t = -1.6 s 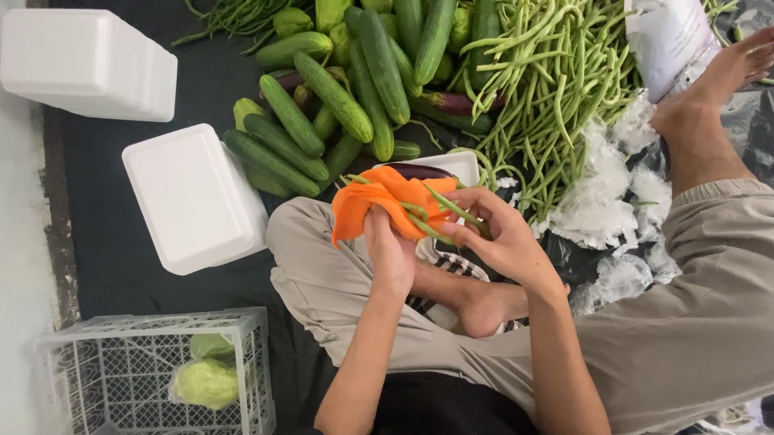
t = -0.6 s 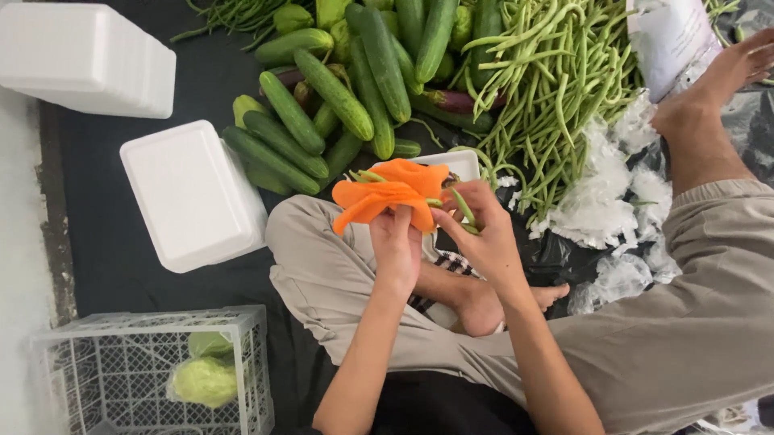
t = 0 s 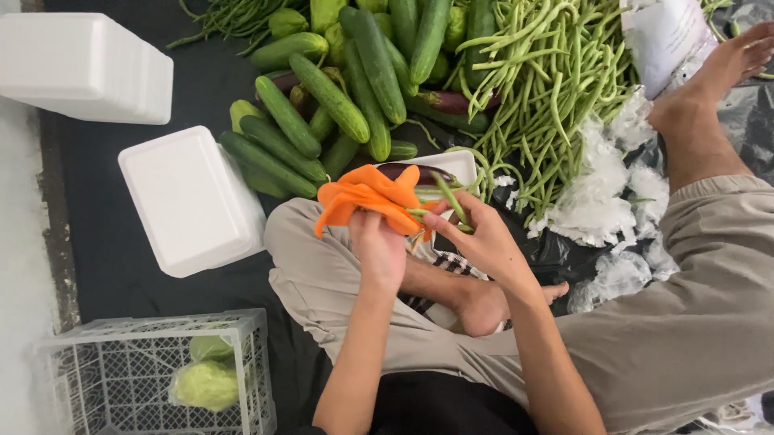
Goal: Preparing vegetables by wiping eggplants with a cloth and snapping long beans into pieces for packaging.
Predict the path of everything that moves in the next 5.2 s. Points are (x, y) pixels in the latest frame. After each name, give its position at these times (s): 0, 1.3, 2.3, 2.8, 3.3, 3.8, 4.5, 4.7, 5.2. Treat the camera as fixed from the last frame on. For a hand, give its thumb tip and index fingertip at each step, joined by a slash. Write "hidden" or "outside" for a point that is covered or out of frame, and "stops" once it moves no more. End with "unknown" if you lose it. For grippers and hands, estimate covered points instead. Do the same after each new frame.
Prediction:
orange cloth: (373, 199) (398, 208) (387, 196) (392, 198) (407, 204) (401, 194) (359, 200) (394, 200) (426, 198)
bunch of green beans: (445, 208) (450, 214) (496, 187) (437, 212) (451, 202) (431, 210) (440, 215) (440, 216) (475, 194)
left hand: (379, 200)/(371, 188) (417, 200)/(412, 191) (393, 200)/(412, 193) (419, 198)/(414, 189) (434, 210)/(435, 190) (397, 189)/(421, 184) (341, 189)/(365, 186) (382, 208)/(404, 192) (449, 254)/(459, 234)
right hand: (429, 218)/(435, 213) (430, 220)/(430, 215) (481, 198)/(493, 194) (457, 225)/(443, 221) (448, 217)/(451, 200) (435, 230)/(435, 213) (451, 222)/(446, 216) (439, 232)/(435, 208) (472, 202)/(457, 198)

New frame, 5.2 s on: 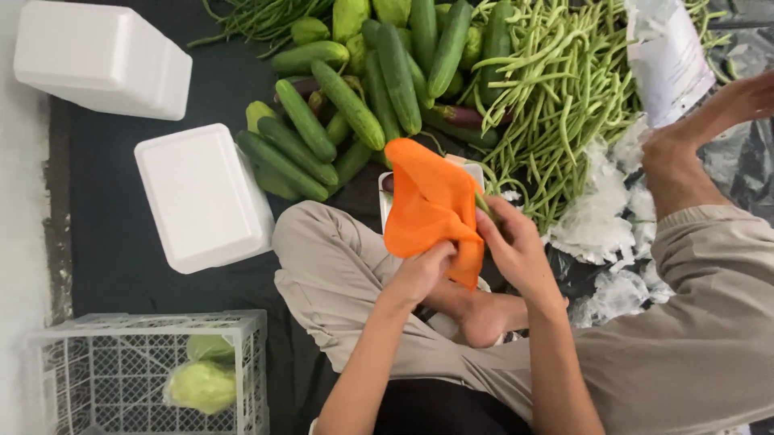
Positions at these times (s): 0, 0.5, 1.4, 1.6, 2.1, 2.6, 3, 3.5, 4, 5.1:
orange cloth: (431, 208) (402, 207) (391, 209) (392, 207) (405, 217) (420, 224) (406, 222) (386, 218) (307, 231) (341, 279)
bunch of green beans: (483, 205) (454, 219) (453, 227) (448, 232) (440, 248) (444, 250) (436, 223) (419, 222) (448, 224) (450, 213)
left hand: (451, 264)/(461, 244) (421, 226)/(411, 204) (408, 209)/(398, 193) (399, 204)/(390, 199) (401, 204)/(402, 208) (409, 216)/(407, 199) (409, 209)/(406, 197) (418, 217)/(420, 208) (362, 230)/(368, 230) (420, 220)/(428, 209)
right hand: (479, 213)/(465, 208) (457, 231)/(459, 221) (451, 234)/(447, 228) (443, 242)/(447, 204) (449, 245)/(469, 257) (442, 242)/(438, 239) (458, 206)/(465, 206) (412, 238)/(419, 210) (454, 239)/(454, 233) (486, 201)/(484, 203)

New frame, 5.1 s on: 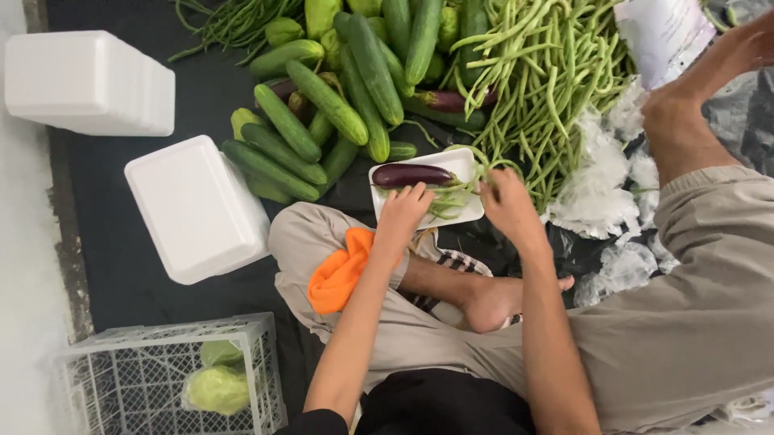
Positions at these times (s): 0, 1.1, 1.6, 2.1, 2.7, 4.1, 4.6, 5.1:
orange cloth: (339, 274) (339, 274) (339, 274) (339, 274) (339, 274) (453, 226) (484, 274) (450, 208)
bunch of green beans: (450, 199) (472, 187) (489, 191) (436, 184) (391, 195) (413, 190) (376, 198) (411, 183)
left hand: (421, 209)/(428, 197) (430, 207)/(433, 204) (481, 196)/(485, 201) (448, 194)/(440, 198) (376, 185)/(376, 177) (443, 211)/(427, 173) (347, 178)/(364, 180) (434, 187)/(432, 180)
right hand: (485, 184)/(484, 186) (510, 185)/(516, 189) (508, 179)/(500, 186) (452, 178)/(453, 165) (426, 206)/(416, 188) (442, 210)/(431, 187) (456, 257)/(458, 270) (444, 209)/(445, 170)

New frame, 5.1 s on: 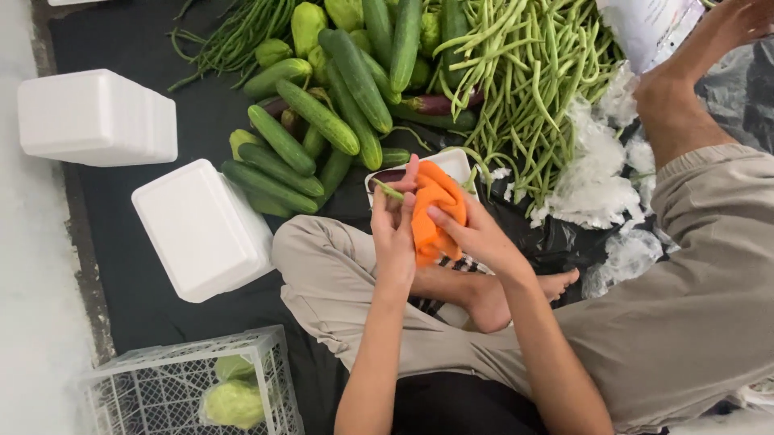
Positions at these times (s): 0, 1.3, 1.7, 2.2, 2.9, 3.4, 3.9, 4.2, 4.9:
orange cloth: (435, 211) (414, 286) stops
bunch of green beans: (391, 191) (406, 207) (417, 205) (421, 207) stops
left hand: (413, 193)/(412, 186) (377, 195)/(384, 196) (393, 197)/(394, 202) (414, 221)/(412, 210) (414, 222)/(413, 208) (415, 218)/(409, 209) (400, 209)/(407, 203) (375, 213)/(367, 204) (392, 214)/(389, 213)
right hand: (430, 213)/(430, 173) (438, 197)/(419, 195) (433, 198)/(429, 197) (438, 212)/(437, 198) (464, 204)/(452, 188) (459, 202)/(469, 191) (452, 210)/(459, 201) (469, 197)/(474, 182) (470, 202)/(469, 193)

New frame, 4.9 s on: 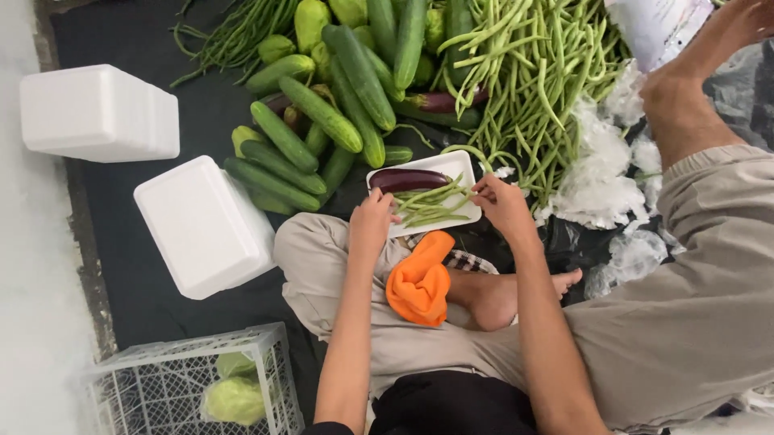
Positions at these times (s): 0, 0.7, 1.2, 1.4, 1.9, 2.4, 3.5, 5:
few curved green beans: hidden (477, 155) (477, 155) (474, 150) (490, 131) (419, 189) (440, 210) (360, 199)
left hand: (396, 212)/(394, 210) (403, 210)/(413, 203) (426, 206)/(422, 211) (425, 207)/(421, 211) (427, 200)/(425, 208) (426, 180)/(438, 180) (460, 199)/(456, 207) (362, 167)/(370, 198)
right hand: (475, 200)/(474, 192) (499, 184)/(495, 181) (485, 161)/(502, 137) (478, 163)/(496, 136) (495, 141)/(524, 124) (432, 229)/(422, 221) (457, 144)/(441, 134) (404, 290)/(409, 271)

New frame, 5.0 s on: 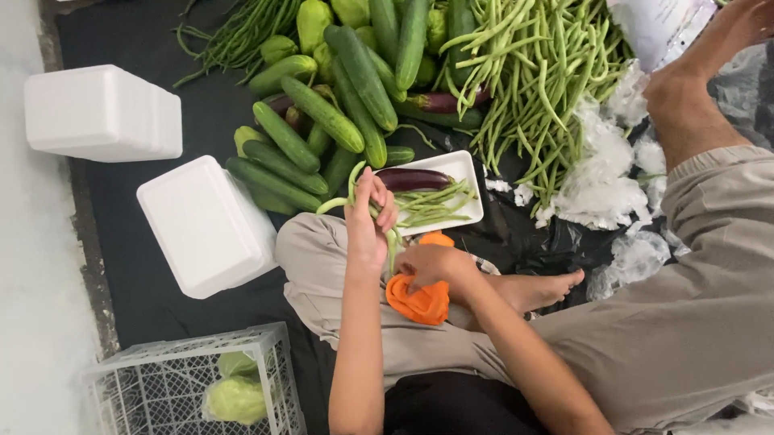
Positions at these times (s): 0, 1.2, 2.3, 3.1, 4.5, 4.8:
orange cloth: (420, 291) (411, 232) (424, 249) (434, 255) (414, 184) (452, 185)
few curved green beans: (363, 203) (361, 208) (349, 205) (364, 191) (362, 183) (412, 174)
left hand: (364, 171)/(373, 202) (381, 181)/(376, 147) (367, 171)/(401, 203) (383, 194)/(404, 198) (396, 156)/(387, 148) (440, 173)/(436, 167)
right hand: (407, 293)/(412, 274) (435, 205)/(411, 204) (423, 235)/(399, 205) (454, 230)/(433, 237) (419, 210)/(429, 152) (441, 182)/(442, 159)

